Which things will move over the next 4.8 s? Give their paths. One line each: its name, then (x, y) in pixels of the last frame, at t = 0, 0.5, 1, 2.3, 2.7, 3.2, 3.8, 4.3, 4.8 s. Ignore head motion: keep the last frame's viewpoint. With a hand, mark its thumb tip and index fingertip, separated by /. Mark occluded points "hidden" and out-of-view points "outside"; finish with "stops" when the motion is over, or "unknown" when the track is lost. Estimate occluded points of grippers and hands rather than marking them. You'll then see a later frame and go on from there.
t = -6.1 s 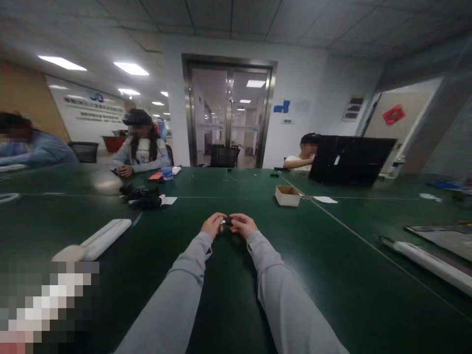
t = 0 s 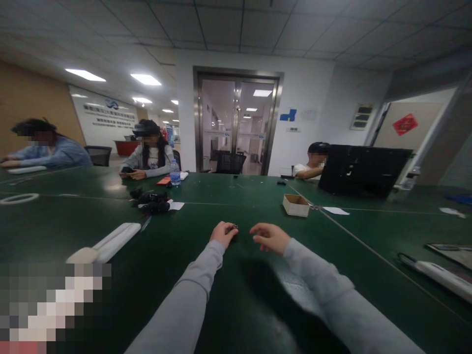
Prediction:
left hand: (236, 229)/(236, 226) (231, 217)/(230, 214) (233, 222)/(231, 220) (229, 219)/(231, 230) (226, 218)/(230, 234) (231, 221)/(231, 230) (233, 225)/(232, 225) (233, 224)/(231, 229) (230, 219)/(230, 235)
right hand: (253, 238)/(252, 231) (233, 221)/(236, 222) (236, 224)/(239, 223) (233, 226)/(233, 226) (231, 228)/(232, 227) (233, 224)/(235, 225) stops

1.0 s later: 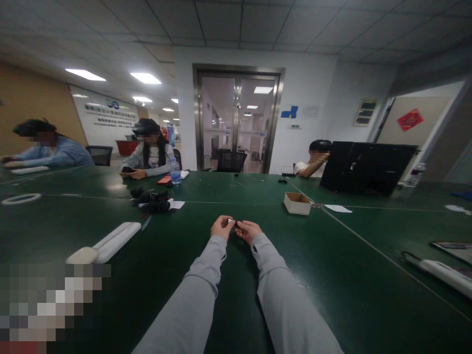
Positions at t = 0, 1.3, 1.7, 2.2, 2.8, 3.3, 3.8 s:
left hand: (234, 221)/(232, 219) (229, 217)/(232, 229) (227, 217)/(230, 233) (231, 219)/(231, 229) (233, 224)/(232, 224) (234, 222)/(231, 228) (230, 218)/(230, 233)

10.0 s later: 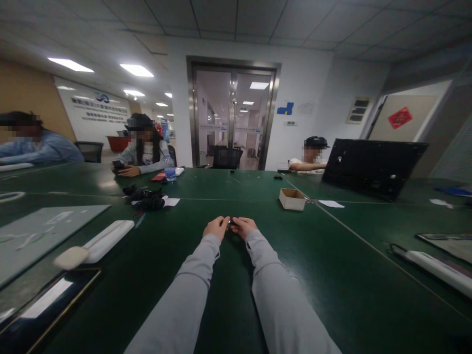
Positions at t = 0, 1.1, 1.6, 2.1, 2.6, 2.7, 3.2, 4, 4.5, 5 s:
left hand: (228, 218)/(228, 227) (230, 221)/(230, 218) (227, 215)/(226, 229) (229, 218)/(228, 222) (228, 217)/(228, 220) (228, 217)/(228, 221) (228, 218)/(227, 215) stops

